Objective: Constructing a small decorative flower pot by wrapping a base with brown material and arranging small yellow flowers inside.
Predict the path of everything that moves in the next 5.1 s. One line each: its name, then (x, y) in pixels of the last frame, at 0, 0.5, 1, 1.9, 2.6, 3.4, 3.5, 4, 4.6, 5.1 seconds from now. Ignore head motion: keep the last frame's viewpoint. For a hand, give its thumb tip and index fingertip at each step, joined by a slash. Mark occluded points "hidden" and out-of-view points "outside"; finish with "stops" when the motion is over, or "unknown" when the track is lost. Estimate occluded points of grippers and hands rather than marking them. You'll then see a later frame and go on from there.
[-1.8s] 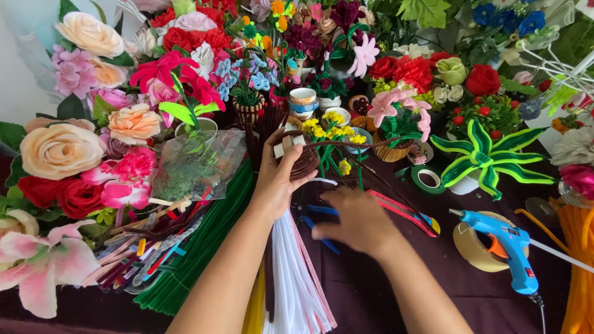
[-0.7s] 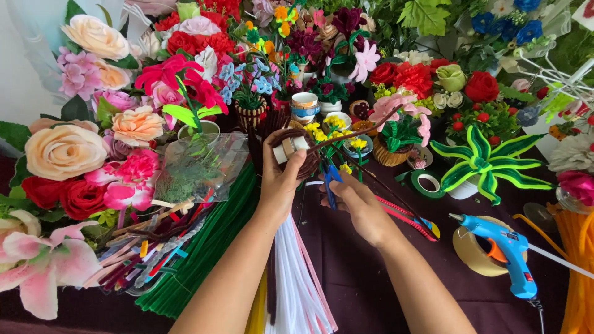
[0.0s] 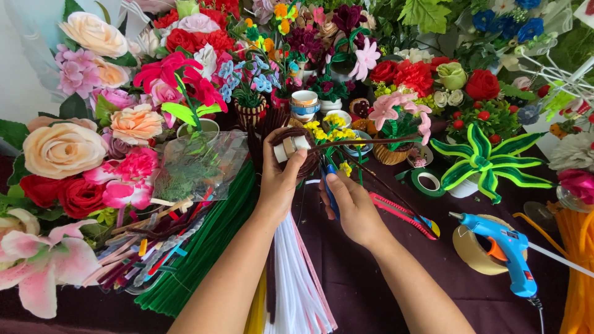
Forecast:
small pot wrapped in brown pipe cleaners: (294, 153) (274, 146) (305, 154) (315, 159) (320, 161) (312, 160) (311, 159) (308, 156) (307, 157) (313, 157)
blue-handled wire cutters: (331, 183) (315, 200) (319, 220) stops
brown pipe cleaner: (364, 142) hidden hidden hidden hidden hidden hidden (359, 152) (394, 194) (394, 194)
left hand: (308, 150)/(289, 129) (278, 141)/(260, 127) (315, 160)/(298, 130) (331, 172)/(314, 139) (336, 174)/(319, 142) (304, 149)/(305, 134) (303, 150)/(305, 133) (334, 176)/(302, 129) (317, 175)/(321, 134) (311, 172)/(330, 140)
right hand: (331, 174)/(318, 193) (309, 211)/(330, 197) (350, 166)/(342, 160) (337, 170)/(333, 169) (333, 174)/(334, 171) (365, 188)/(375, 181) (368, 187)/(376, 180) (371, 158)/(366, 154) (345, 172)/(338, 172) (343, 178)/(336, 178)

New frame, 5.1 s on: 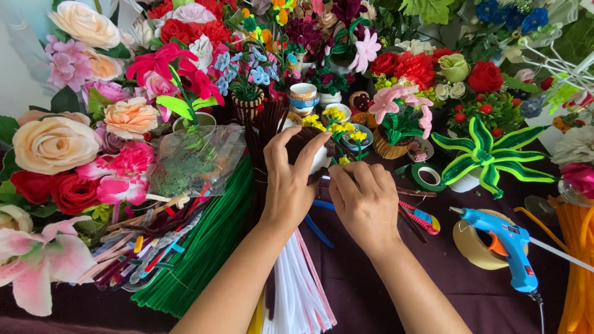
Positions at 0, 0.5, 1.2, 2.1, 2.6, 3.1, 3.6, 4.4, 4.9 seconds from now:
small pot wrapped in brown pipe cleaners: (311, 152) (306, 153) (311, 158) (313, 161) (319, 164) (319, 171) (316, 172) (301, 123) (295, 140)
blue-handled wire cutters: (318, 217) (318, 217) (318, 217) (318, 217) (318, 217) (318, 217) (318, 217) (333, 179) (335, 165)
brown pipe cleaner: (394, 190) (390, 190) (335, 172) (337, 174) (339, 172) (343, 169) (340, 171) (340, 91) (339, 113)
left hand: (309, 168)/(329, 135) (319, 165)/(317, 129) (326, 162)/(306, 136) (308, 150)/(303, 140) (316, 150)/(311, 142) (325, 164)/(323, 146) (330, 173)/(322, 146) (314, 110)/(293, 99) (306, 135)/(289, 117)
right hand: (342, 173)/(335, 173) (342, 174)/(330, 169) (336, 170)/(330, 161) (334, 170)/(330, 167) (333, 170)/(331, 167) (340, 174)/(335, 169) (340, 171)/(341, 164) (331, 188)/(334, 179) (333, 177)/(323, 164)

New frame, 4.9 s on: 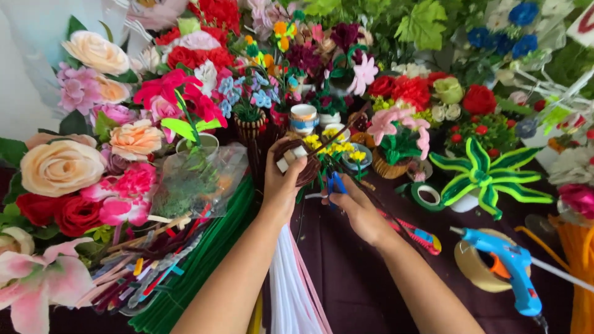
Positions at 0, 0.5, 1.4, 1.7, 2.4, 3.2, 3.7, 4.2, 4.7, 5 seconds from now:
small pot wrapped in brown pipe cleaners: (295, 161) (298, 165) (298, 167) (298, 168) (289, 161) (321, 176) (322, 172) (322, 172) (324, 176) (326, 177)
blue-handled wire cutters: (334, 186) (329, 190) (328, 196) (329, 198) (316, 225) (325, 233) stops
brown pipe cleaner: (338, 135) (341, 148) (340, 155) (338, 162) hidden hidden hidden hidden hidden hidden
left hand: (306, 156)/(290, 138) (310, 164)/(294, 142) (309, 168)/(297, 143) (310, 168)/(296, 141) (296, 158)/(285, 138) (332, 187)/(323, 149) (337, 188)/(322, 154) (342, 184)/(318, 154) (339, 190)/(323, 155) (336, 188)/(326, 157)
right hand: (332, 197)/(322, 184) (327, 198)/(316, 197) (329, 188)/(316, 206) (330, 189)/(318, 205) (304, 243)/(329, 212) (340, 184)/(334, 186) (345, 179)/(344, 178) (337, 182)/(338, 175) (338, 184)/(337, 185) (340, 185)/(339, 187)

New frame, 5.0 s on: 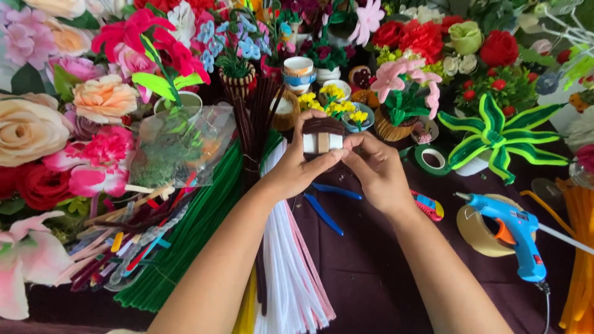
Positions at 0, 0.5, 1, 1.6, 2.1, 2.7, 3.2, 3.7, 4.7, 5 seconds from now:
small pot wrapped in brown pipe cleaners: (324, 141) (307, 132) (289, 122) (302, 127) (305, 129) (309, 131) (308, 131) (312, 137) (316, 140) (292, 131)
brown pipe cleaner: hidden hidden hidden (347, 129) (331, 145) (331, 146) (333, 141) (333, 140) (331, 143) (333, 122)
left hand: (335, 153)/(323, 117) (323, 138)/(310, 108) (289, 111)/(292, 104) (336, 141)/(303, 93) (325, 146)/(320, 102) (326, 151)/(322, 107) (337, 155)/(312, 108) (314, 128)/(307, 111) (321, 138)/(316, 117) (300, 115)/(292, 107)
right hand: (339, 150)/(339, 151) (345, 138)/(341, 137) (320, 152)/(323, 148) (352, 132)/(350, 125) (341, 143)/(336, 144) (339, 144)/(334, 146) (341, 146)/(334, 134) (341, 144)/(331, 136) (336, 144)/(326, 140) (321, 169)/(323, 163)

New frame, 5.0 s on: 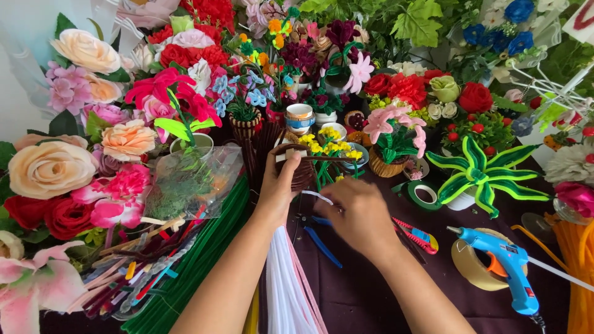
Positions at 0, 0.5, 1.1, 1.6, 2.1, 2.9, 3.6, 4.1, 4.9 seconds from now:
small pot wrapped in brown pipe cleaners: (293, 167) (287, 161) (294, 164) (295, 163) (296, 164) (293, 163) (293, 162) (314, 172) (312, 171)
blue-handled wire cutters: (321, 234) (324, 203) (324, 191) (323, 190) (327, 192) (328, 192) (315, 236) stops
left hand: (301, 153)/(293, 146) (292, 147)/(283, 138) (301, 154)/(290, 141) (304, 154)/(293, 141) (305, 157)/(294, 142) (304, 156)/(290, 141) (300, 156)/(287, 139) (321, 172)/(314, 150) (331, 179)/(308, 153)
right hand: (319, 201)/(321, 195) (318, 212)/(326, 201) (325, 193)/(314, 188) (325, 191)/(315, 189) (324, 188)/(318, 197) (332, 180)/(320, 195) (327, 183)/(322, 181) (336, 175)/(330, 176) (333, 175)/(330, 173)

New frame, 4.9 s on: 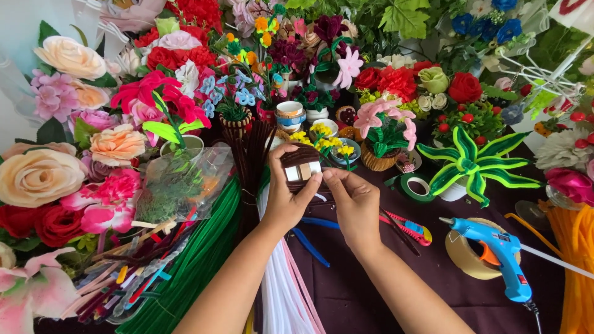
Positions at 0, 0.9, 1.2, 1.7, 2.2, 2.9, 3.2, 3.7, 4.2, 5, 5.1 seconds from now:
small pot wrapped in brown pipe cleaners: (302, 169) (304, 170) (307, 170) (311, 171) (307, 172) (305, 173) (294, 162) (289, 165) (272, 156) (290, 162) (288, 162)
brown pipe cleaner: hidden hidden hidden hidden hidden hidden hidden (350, 170) (373, 151) (335, 154) (332, 151)
left hand: (321, 176)/(297, 151) (322, 179)/(303, 153) (327, 179)/(306, 152) (328, 180)/(309, 153) (317, 175)/(309, 153) (307, 171)/(306, 146) (304, 165)/(287, 142) (259, 143)/(307, 153) (241, 144)/(275, 149) (320, 177)/(286, 136) (317, 172)/(284, 132)
right hand: (324, 172)/(320, 170) (316, 175)/(316, 175) (318, 176)/(319, 177) (321, 176)/(319, 178) (345, 167)/(340, 162) (351, 183)/(354, 177) (353, 186)/(353, 180) (360, 177)/(355, 170) (377, 158)/(373, 152) (353, 161)/(348, 152) (351, 162)/(345, 153)

